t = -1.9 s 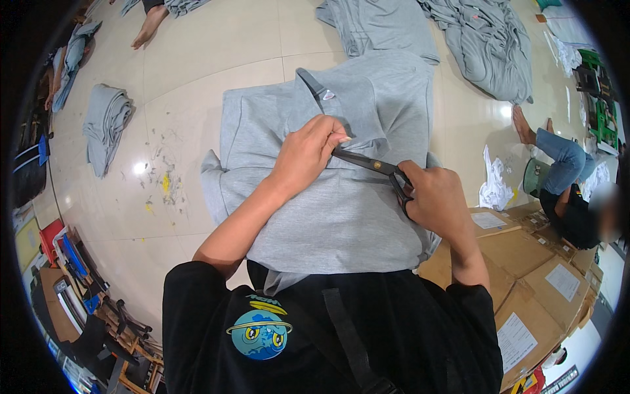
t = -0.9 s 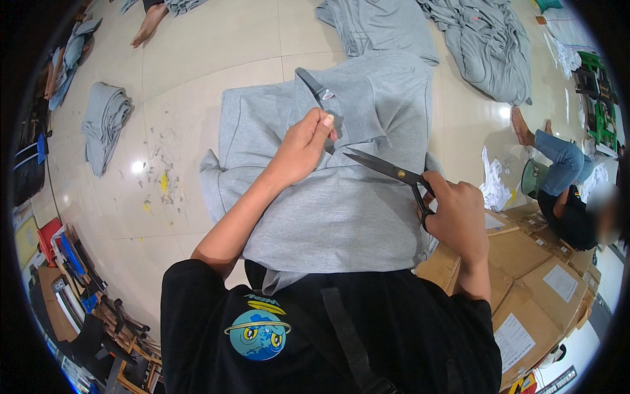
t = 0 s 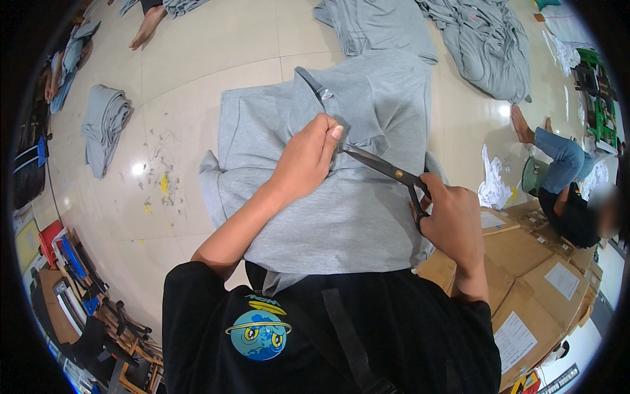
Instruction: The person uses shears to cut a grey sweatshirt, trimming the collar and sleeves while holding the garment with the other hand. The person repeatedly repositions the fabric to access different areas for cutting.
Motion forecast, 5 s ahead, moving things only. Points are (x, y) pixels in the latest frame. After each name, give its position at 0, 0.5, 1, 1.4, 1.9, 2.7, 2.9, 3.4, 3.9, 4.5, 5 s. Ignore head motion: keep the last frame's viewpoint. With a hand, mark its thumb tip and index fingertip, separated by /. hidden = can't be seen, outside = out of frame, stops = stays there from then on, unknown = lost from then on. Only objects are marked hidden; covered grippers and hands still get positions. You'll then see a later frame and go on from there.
black tailor's shears: (399, 174) (384, 169) (382, 169) (401, 126) (357, 124) (376, 157) (377, 156) (375, 158) (383, 174) stops
left hand: (337, 128)/(331, 137) (347, 139)/(340, 141) (352, 140)/(344, 141) (296, 112)/(295, 122) (304, 133)/(300, 141) (301, 145)/(299, 151) (302, 140)/(299, 144) (303, 137)/(299, 143) (152, 135)/(146, 141) (321, 173)/(320, 168) (321, 152)/(313, 159)
right hand: (423, 206)/(424, 185) (420, 200)/(415, 181) (419, 200)/(412, 179) (400, 166)/(414, 147) (356, 163)/(364, 140) (431, 163)/(411, 155) (432, 162)/(411, 153) (426, 163)/(408, 155) (429, 188)/(414, 174) (425, 197)/(414, 181) (423, 192)/(411, 175)

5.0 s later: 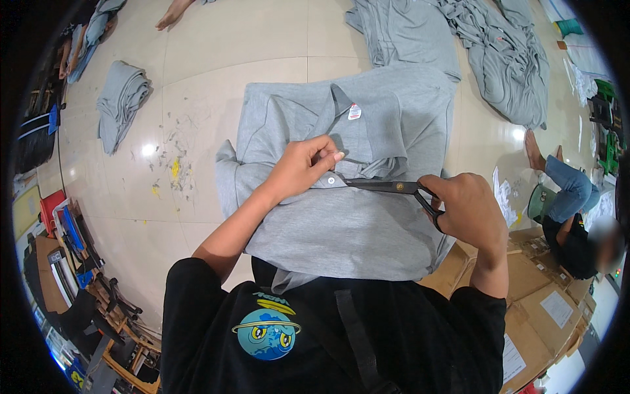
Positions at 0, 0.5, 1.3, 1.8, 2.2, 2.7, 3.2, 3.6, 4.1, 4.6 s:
black tailor's shears: (399, 186) (395, 167) (392, 168) (380, 161) (379, 161) (382, 162) (383, 163) (383, 162) (376, 161) (371, 165)
right hand: (436, 207)/(427, 189) (429, 190)/(421, 171) (423, 193)/(416, 173) (410, 185)/(407, 162) (409, 186)/(407, 162) (410, 186)/(414, 171) (407, 187)/(412, 170) (406, 193)/(414, 171) (397, 194)/(410, 172) (391, 198)/(406, 177)

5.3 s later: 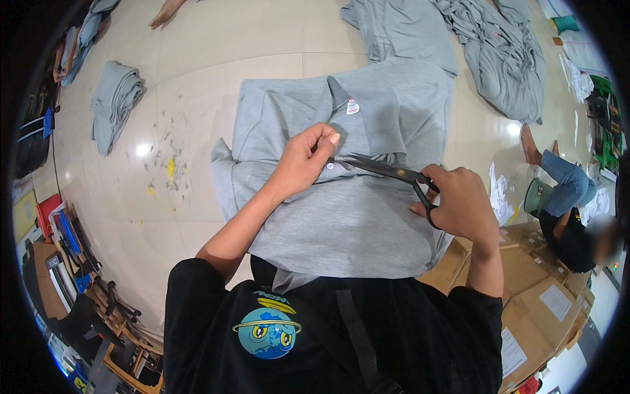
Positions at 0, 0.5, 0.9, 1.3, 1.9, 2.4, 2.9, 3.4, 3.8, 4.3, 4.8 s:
black tailor's shears: (401, 173) (386, 168) (397, 184) (398, 186) (414, 184) (402, 172) (396, 165) (393, 164) (392, 165) (416, 157) (400, 100)
left hand: (337, 138)/(334, 147) (340, 140)/(337, 148) (157, 121)/(163, 118) (312, 128)/(315, 117) (354, 148)/(348, 153) (352, 144)/(345, 144) (354, 145)/(347, 143) (353, 147)/(346, 143) (353, 147)/(347, 144) (244, 94)/(252, 102) (333, 128)/(318, 122)
right hand: (418, 205)/(427, 183) (412, 194)/(417, 173) (427, 208)/(424, 191) (432, 209)/(425, 192) (435, 212)/(439, 194) (422, 205)/(429, 185) (419, 194)/(423, 180) (416, 196)/(420, 178) (415, 197)/(419, 177) (428, 192)/(438, 173) (385, 140)/(410, 116)

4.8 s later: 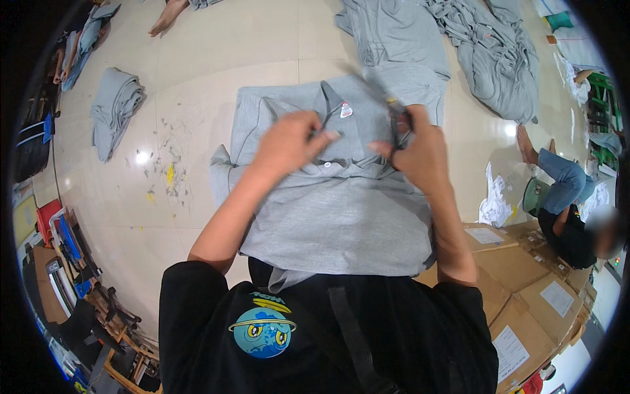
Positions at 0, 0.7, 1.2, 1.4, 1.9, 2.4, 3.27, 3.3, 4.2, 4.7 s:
black tailor's shears: (393, 103) (447, 113) (448, 113) (449, 113) (420, 97) (435, 96) (464, 233) (465, 231) (438, 228) (438, 241)
grey collared sweatshirt: (334, 175) (339, 169) (338, 170) (340, 170) (338, 174) (341, 167) (342, 183) (341, 183) (345, 170) (353, 166)
left hand: (328, 133)/(314, 127) (255, 113)/(263, 115) (263, 112)/(278, 110) (269, 114)/(280, 105) (304, 146)/(298, 139) (282, 83)/(301, 99) (261, 259)/(266, 229) (261, 258)/(266, 226) (227, 185)/(212, 170) (331, 93)/(328, 61)
right hand: (379, 143)/(402, 119) (419, 118)/(424, 123) (424, 120)/(427, 121) (424, 120)/(425, 120) (399, 127)/(413, 123) (420, 99)/(416, 102) (427, 248)/(450, 238) (424, 251)/(447, 240) (405, 251)/(422, 240) (408, 269)/(427, 245)

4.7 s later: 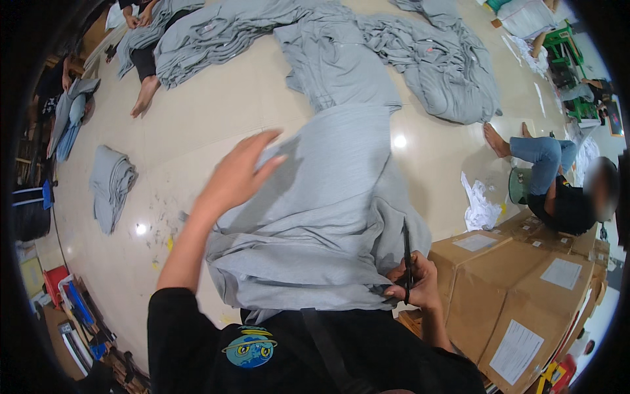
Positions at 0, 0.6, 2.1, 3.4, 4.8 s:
black tailor's shears: (408, 263) (412, 104) (449, 130) (384, 140) (411, 108)
grey collared sweatshirt: (317, 217) (328, 206) (322, 208) stops
left hand: (280, 162)/(274, 134) (340, 126)/(328, 113) (322, 117)/(321, 114) (329, 113)/(325, 112) (290, 120)/(290, 109)
right hand: (384, 294)/(400, 269) (388, 126)/(402, 124) (408, 139)/(427, 139) (409, 166)/(405, 148) (386, 124)/(399, 124)

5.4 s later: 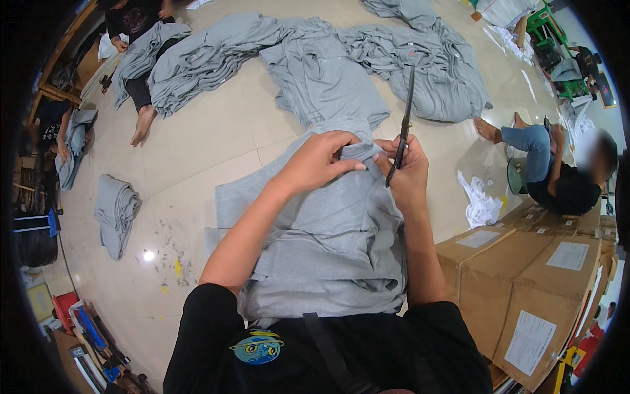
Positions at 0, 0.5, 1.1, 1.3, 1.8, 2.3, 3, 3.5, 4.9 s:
black tailor's shears: (406, 126) (393, 138) (397, 138) (395, 138) (399, 140) (397, 141) (366, 210) (367, 200) (373, 204)
left hand: (363, 164)/(359, 147) (352, 156)/(356, 163) (340, 152)/(333, 148) (358, 165)/(351, 161) (337, 147)/(344, 152) (349, 154)/(351, 157) (340, 150)/(342, 153) (348, 155)/(351, 158) (343, 155)/(344, 156)
right hand: (376, 153)/(391, 143) (363, 168)/(380, 155) (369, 168)/(379, 157) (368, 172)/(379, 160) (372, 173)/(380, 161) (369, 170)/(383, 159) (370, 241)/(363, 246) (370, 225)/(365, 238) (377, 233)/(375, 238)

